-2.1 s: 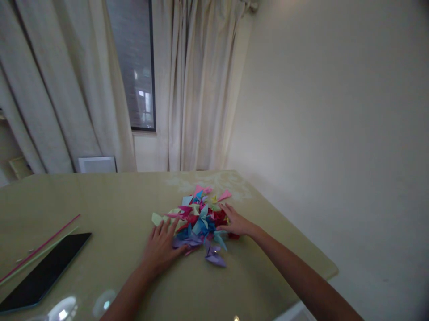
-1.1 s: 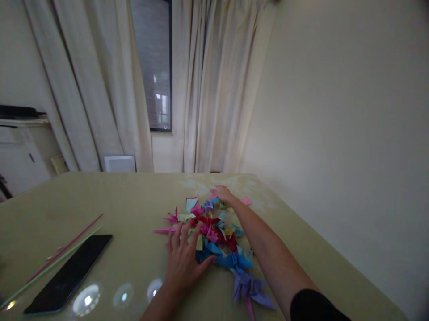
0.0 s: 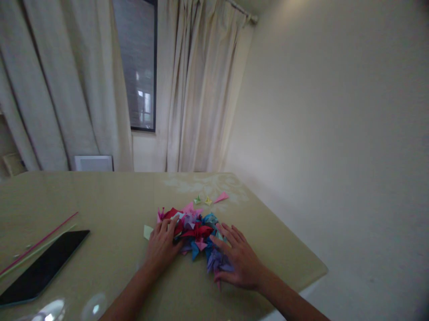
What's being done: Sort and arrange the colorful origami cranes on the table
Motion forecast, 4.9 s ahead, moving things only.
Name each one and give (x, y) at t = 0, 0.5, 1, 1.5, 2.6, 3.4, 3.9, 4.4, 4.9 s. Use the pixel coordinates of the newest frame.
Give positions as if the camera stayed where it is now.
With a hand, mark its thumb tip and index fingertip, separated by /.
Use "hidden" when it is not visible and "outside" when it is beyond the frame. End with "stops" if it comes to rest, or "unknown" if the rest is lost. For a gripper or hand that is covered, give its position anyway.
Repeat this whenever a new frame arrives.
pile of colorful origami cranes: (196, 234) (190, 226) (196, 224) (198, 227) (193, 231) (190, 234) stops
left hand: (180, 235)/(179, 216) (180, 235)/(181, 216) (185, 239)/(178, 215) (193, 254)/(188, 219) (175, 223)/(167, 207) (183, 245)/(176, 216) (182, 237)/(182, 214) (168, 221)/(167, 213) (174, 247)/(173, 220)
right hand: (214, 285)/(209, 237) (192, 243)/(195, 213) (216, 194)/(219, 189) (184, 190)/(184, 195) outside/(176, 263) (200, 233)/(209, 205) (189, 236)/(189, 215) (208, 211)/(210, 199) (216, 211)/(219, 210)

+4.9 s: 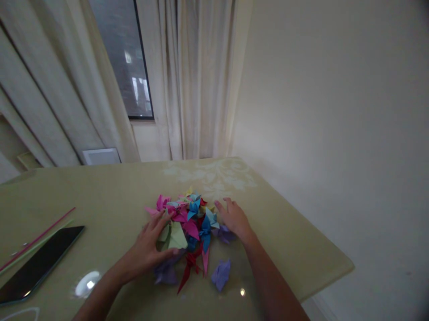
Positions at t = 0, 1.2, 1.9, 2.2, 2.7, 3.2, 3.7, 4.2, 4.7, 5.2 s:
pile of colorful origami cranes: (188, 226) (180, 216) (180, 220) (178, 223) (175, 229) (181, 215) (187, 221) (184, 208) (184, 211) (188, 214)
left hand: (170, 241)/(168, 213) (172, 216)/(169, 211) (163, 216)/(160, 208) (156, 213)/(152, 199) (152, 210)/(158, 207) (168, 221)/(169, 209) (184, 242)/(182, 213) (183, 247)/(190, 219) (181, 244)/(187, 224) (181, 236)/(182, 216)
right hand: (217, 201)/(221, 199) (202, 201)/(204, 195) (208, 200)/(212, 189) (209, 216)/(208, 203) outside/(145, 308) (196, 250)/(188, 225) (200, 254)/(203, 214) (200, 223)/(198, 205) (202, 219)/(197, 213) (213, 202)/(208, 196)

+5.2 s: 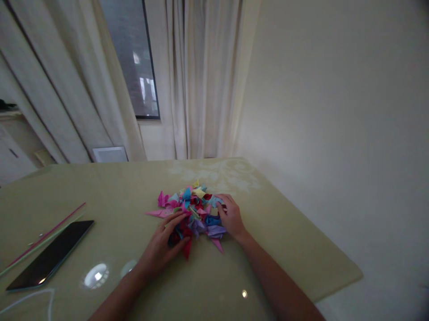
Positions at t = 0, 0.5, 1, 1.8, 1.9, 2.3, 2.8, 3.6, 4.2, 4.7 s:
pile of colorful origami cranes: (192, 212) (192, 213) (187, 213) (188, 207) (189, 209) (192, 209) (188, 214) (188, 224) (185, 210) (185, 211)
left hand: (185, 234)/(186, 214) (183, 229)/(180, 210) (173, 220)/(163, 199) (184, 221)/(187, 210) (181, 218)/(183, 209) (178, 217)/(166, 196) (171, 207)/(160, 192) (190, 205)/(188, 195) (180, 175)/(177, 172) (174, 170)/(176, 172)
right hand: (217, 202)/(212, 196) (218, 200)/(217, 194) (206, 242)/(206, 202) (201, 218)/(196, 208) (206, 210)/(201, 204) (216, 198)/(220, 185) (204, 200)/(209, 181) (190, 212)/(183, 194) (189, 181)/(190, 162) (189, 178)/(194, 166)

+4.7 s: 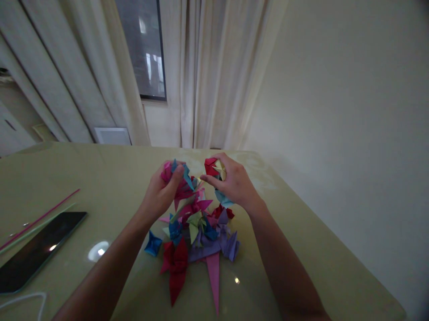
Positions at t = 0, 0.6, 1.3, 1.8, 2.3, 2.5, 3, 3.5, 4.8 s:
pile of colorful origami cranes: (194, 218) (194, 227) (186, 219) (160, 218) (146, 214) (141, 220) (145, 219) stops
purple origami crane: hidden hidden hidden hidden hidden (186, 208) (217, 216) (207, 219) (202, 227)
bunch of red origami cranes: hidden hidden (224, 206) (222, 206) (223, 205) (216, 203) (225, 207) stops
left hand: (183, 165)/(185, 166) (199, 185)/(194, 160) (219, 244)/(223, 227) (200, 247)/(209, 226) (174, 217)/(182, 207) (180, 212)/(179, 207) (181, 239)/(186, 226) (172, 241)/(177, 241) (197, 228)/(195, 226)
right hand: (200, 176)/(208, 161) (210, 185)/(216, 162) (236, 200)/(230, 199) (227, 217)/(223, 203) (226, 211)/(226, 199) (218, 212)/(216, 204) (208, 218)/(209, 209) (199, 228)/(203, 211) (206, 225)/(206, 224)

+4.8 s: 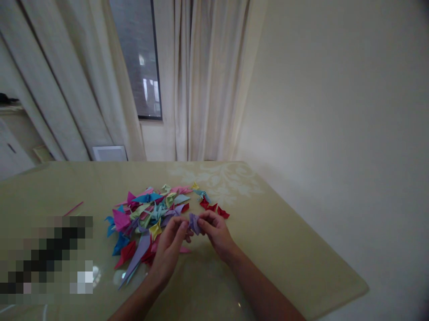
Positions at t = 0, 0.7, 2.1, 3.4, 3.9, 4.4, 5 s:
purple origami crane: (194, 224) (241, 199) (237, 197) stops
light blue origami crane: (202, 194) (202, 194) (202, 194) (202, 194) (204, 193) (200, 220) (191, 221)
bunch of red origami cranes: (214, 208) (214, 208) (203, 206) (229, 225) (233, 225) stops
left hand: (188, 223)/(188, 224) (197, 243)/(201, 237) (191, 221)/(192, 208) (222, 241)/(229, 220) (201, 194)/(206, 190) (195, 220)/(196, 210) (187, 226)/(185, 227)
right hand: (196, 220)/(197, 221) (242, 197)/(242, 200) (198, 218)/(197, 202) (235, 223)/(226, 211) (227, 204)/(228, 208) (200, 222)/(199, 216) (191, 227)/(193, 220)

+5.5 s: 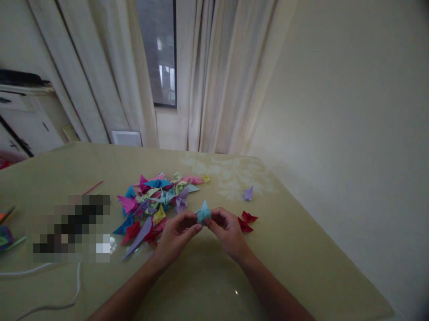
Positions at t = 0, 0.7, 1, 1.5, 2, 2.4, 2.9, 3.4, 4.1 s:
light blue origami crane: (204, 214) (205, 215) (205, 216) (204, 223) (262, 190) (261, 197) (241, 196) (238, 198) (238, 198)
purple origami crane: (182, 200) (182, 200) (182, 200) (182, 200) (182, 197) (179, 203) (186, 202) (205, 223) (267, 194)
left hand: (202, 223)/(200, 222) (203, 225)/(200, 223) (202, 224)/(200, 222) (202, 223)/(202, 223) (174, 212)/(182, 203) (168, 213)/(177, 207) (180, 207)/(182, 200) (199, 222)/(198, 216) (170, 204)/(171, 198)
right hand: (203, 220)/(204, 219) (204, 224)/(210, 212) (209, 222)/(209, 212) (203, 227)/(203, 219) (264, 189)/(261, 190) (262, 194)/(259, 196) (247, 195)/(244, 193) (205, 222)/(203, 220) (267, 194)/(267, 194)

